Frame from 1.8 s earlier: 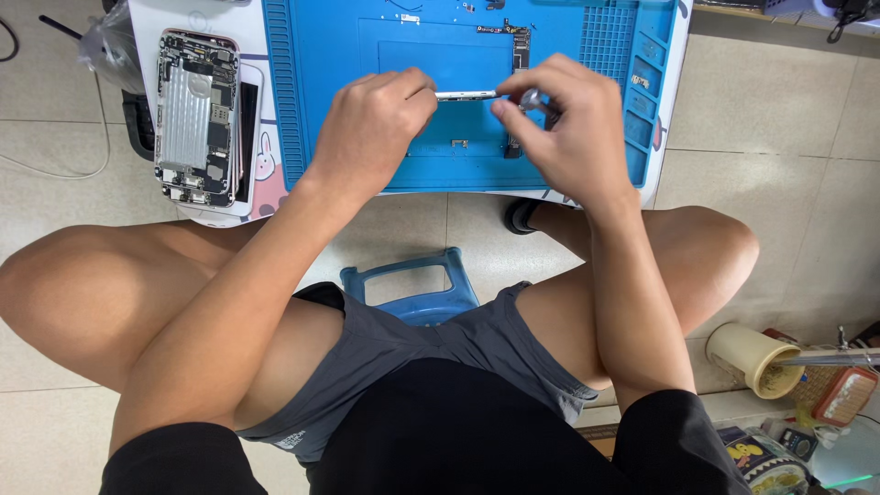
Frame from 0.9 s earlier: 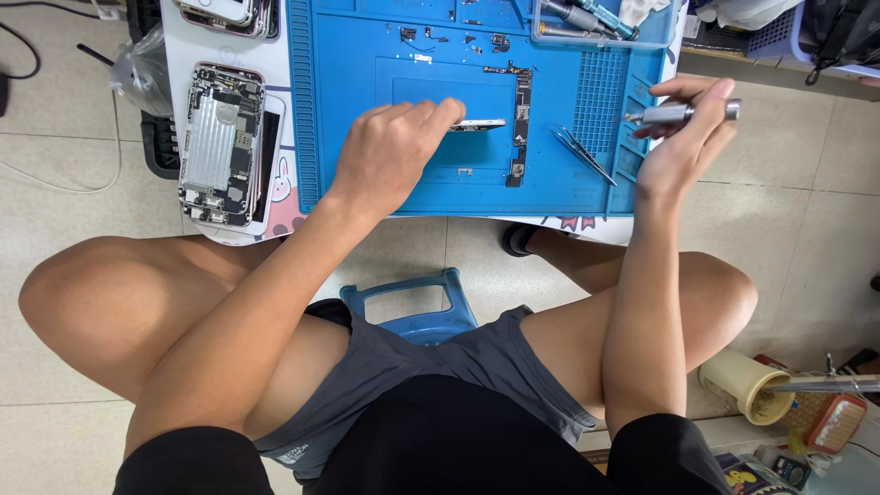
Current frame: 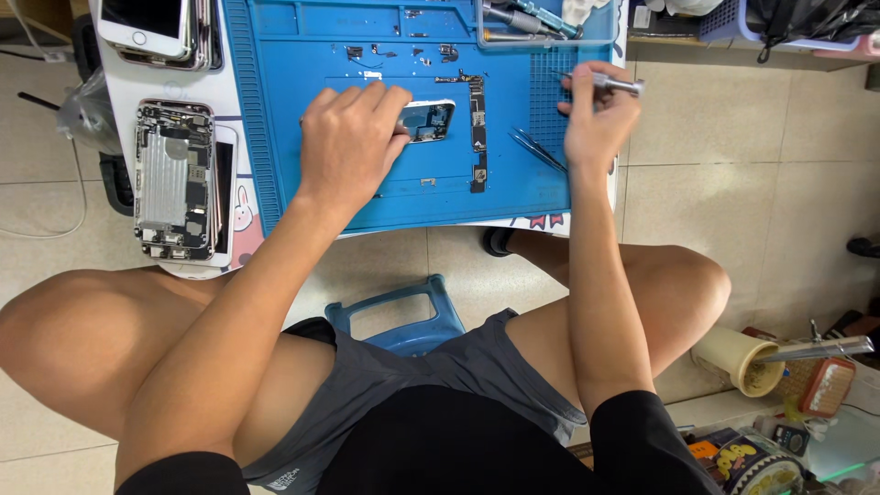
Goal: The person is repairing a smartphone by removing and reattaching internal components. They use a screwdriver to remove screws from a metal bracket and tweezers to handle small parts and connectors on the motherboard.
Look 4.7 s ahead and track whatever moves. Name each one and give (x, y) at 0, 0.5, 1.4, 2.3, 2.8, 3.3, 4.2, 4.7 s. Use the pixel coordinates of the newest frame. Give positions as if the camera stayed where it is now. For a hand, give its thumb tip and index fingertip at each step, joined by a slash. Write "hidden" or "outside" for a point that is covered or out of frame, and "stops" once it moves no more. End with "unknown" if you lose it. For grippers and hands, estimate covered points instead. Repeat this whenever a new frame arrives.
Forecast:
silver precision screwdriver: (605, 83) (597, 82) (596, 78) (590, 78) (589, 77) (599, 75) (599, 52) outside
right hand: (581, 68)/(580, 66) (570, 66)/(567, 66) (571, 63)/(568, 62) (563, 63)/(561, 63) (562, 62)/(560, 63) (571, 60)/(570, 58) (588, 50)/(598, 26) outside

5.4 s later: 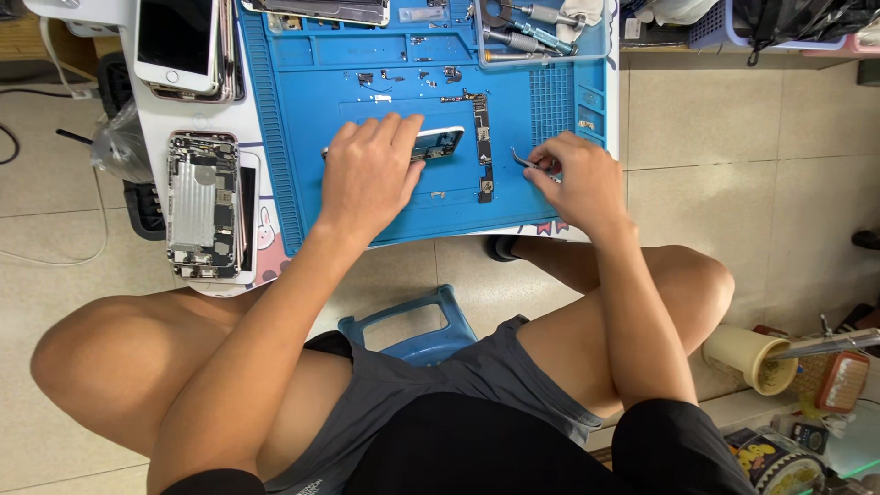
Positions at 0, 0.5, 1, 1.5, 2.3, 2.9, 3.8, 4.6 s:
curved metal tweezers: (540, 168) (553, 140) (566, 129) (546, 117) (580, 115) (576, 107) stops
left hand: (419, 162)/(417, 120) (409, 158)/(419, 110) (404, 144)/(412, 129) (382, 139)/(409, 134) (391, 134)/(414, 130) (387, 136)/(412, 131) (389, 135)/(413, 127) (396, 138)/(414, 127)
right hand: (531, 174)/(534, 162) (541, 139)/(551, 121) (564, 135)/(561, 121) (522, 119)/(524, 111) (557, 100)/(557, 96) (556, 94)/(552, 92) stops

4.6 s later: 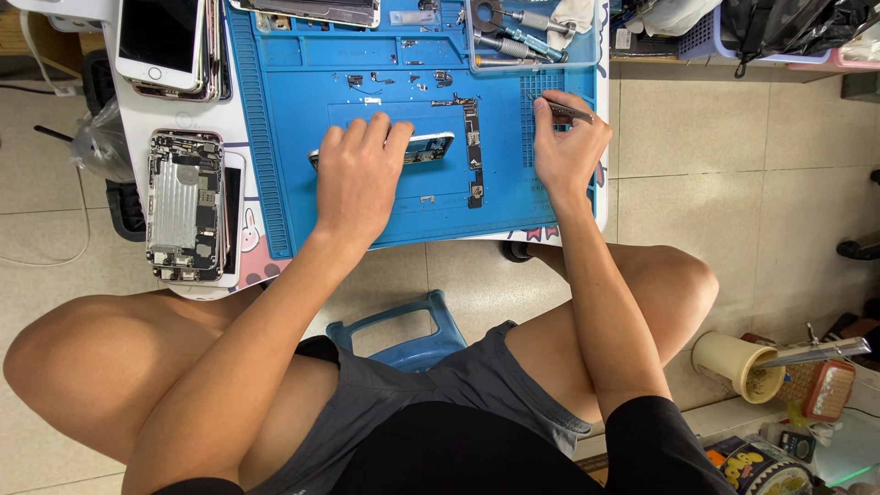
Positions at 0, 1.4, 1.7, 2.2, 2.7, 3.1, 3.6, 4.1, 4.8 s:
curved metal tweezers: (565, 109) (560, 111) (563, 108) (563, 105) (565, 107) (552, 122) (464, 156) (447, 148) (444, 148)
left hand: (386, 140)/(403, 130) (372, 139)/(397, 135) (375, 138)/(398, 132) (373, 139)/(396, 136) (354, 150)/(389, 143) (351, 154)/(385, 149) (356, 146)/(378, 133) (369, 130)/(379, 122) (364, 133)/(379, 124)
right hand: (540, 100)/(540, 95) (536, 102)/(532, 99) (538, 101)/(534, 96) (539, 99)/(533, 98) (536, 98)/(530, 99) (519, 113)/(516, 110) (436, 157)/(432, 154) (418, 146)/(417, 147) (416, 148)/(413, 150)

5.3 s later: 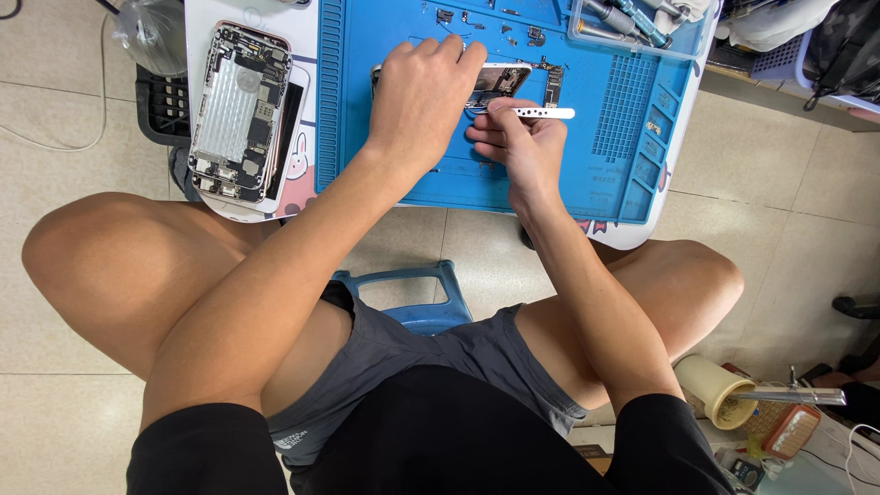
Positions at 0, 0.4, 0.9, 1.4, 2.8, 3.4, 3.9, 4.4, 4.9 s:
curved metal tweezers: (524, 113) (524, 113) (517, 114) (515, 112) (644, 102) (660, 107) (568, 129) (643, 103) (642, 119)
right hand: (493, 106)/(488, 106) (494, 106)/(488, 105) (487, 106)/(483, 111) (484, 105)/(481, 108) (611, 89)/(605, 83) (630, 93)/(626, 88) (526, 126)/(532, 119) (602, 93)/(605, 90) (603, 109)/(613, 99)

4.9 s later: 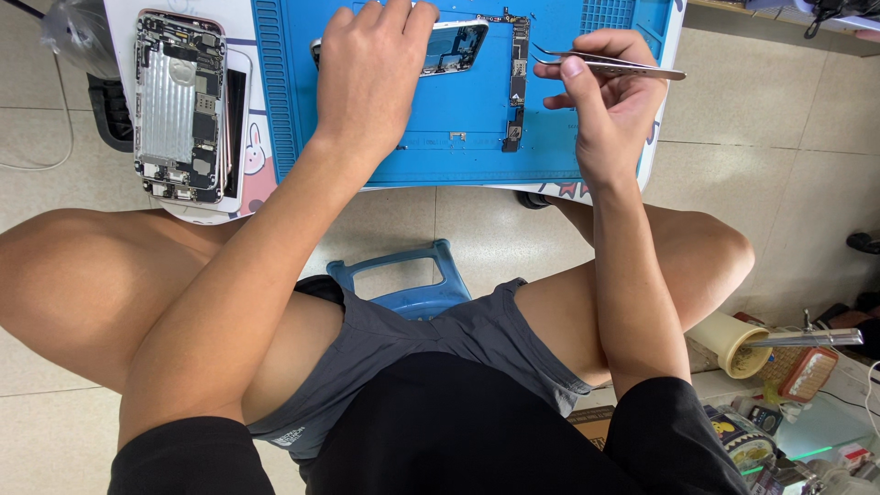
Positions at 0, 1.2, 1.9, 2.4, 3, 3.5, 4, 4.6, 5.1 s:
silver precision screwdriver: hidden hidden outside outside outside outside outside outside (507, 66)
curved metal tweezers: (612, 66) (477, 77) (479, 77) (529, 78) (616, 80) (596, 87) stops
left hand: (384, 43)/(420, 21) (392, 51)/(417, 24) (394, 51)/(416, 39) (392, 52)/(417, 34) (385, 42)/(421, 29) (399, 43)/(429, 18) (394, 44)/(424, 27) (384, 52)/(419, 40) (391, 50)/(422, 34)
right hand: (568, 60)/(579, 47) (445, 76)/(444, 71) (444, 75)/(442, 72) (481, 77)/(485, 72) (602, 69)/(601, 50) (593, 102)/(590, 78) outside outside (492, 63)/(495, 72)

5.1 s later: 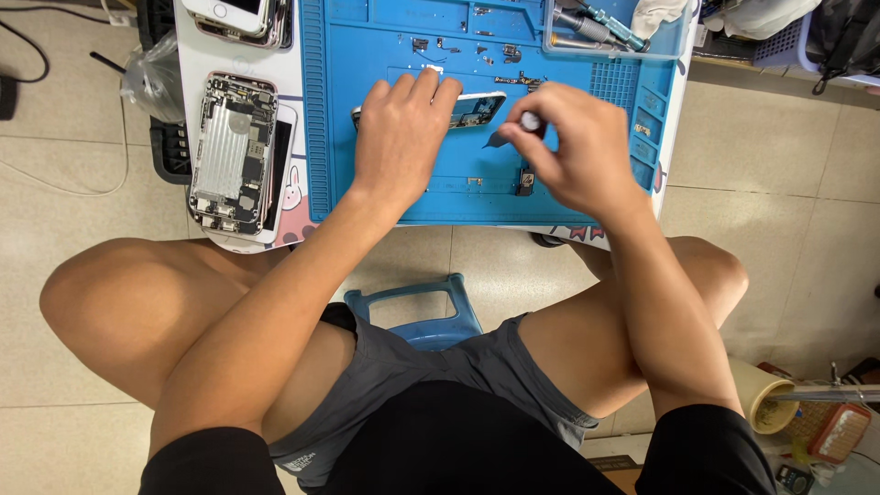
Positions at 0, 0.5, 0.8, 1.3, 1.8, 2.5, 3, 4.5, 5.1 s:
silver precision screwdriver: (518, 128) (491, 118) (479, 99) (471, 98) (473, 96) (470, 97) (472, 90) (456, 83) (468, 89)
left hand: (417, 108)/(444, 97) (418, 105)/(441, 100) (426, 102)/(439, 101) (422, 108)/(440, 98) (423, 105)/(441, 96) (423, 105)/(441, 97) (423, 107)/(439, 92) (428, 112)/(431, 85) (423, 108)/(430, 85)
right hand: (505, 125)/(508, 133) (493, 110)/(499, 109) (467, 94)/(478, 96) (460, 91)/(469, 95) (459, 89)/(472, 96) (457, 92)/(468, 98) (452, 84)/(451, 74) (452, 90)/(459, 74) (449, 87)/(479, 81)

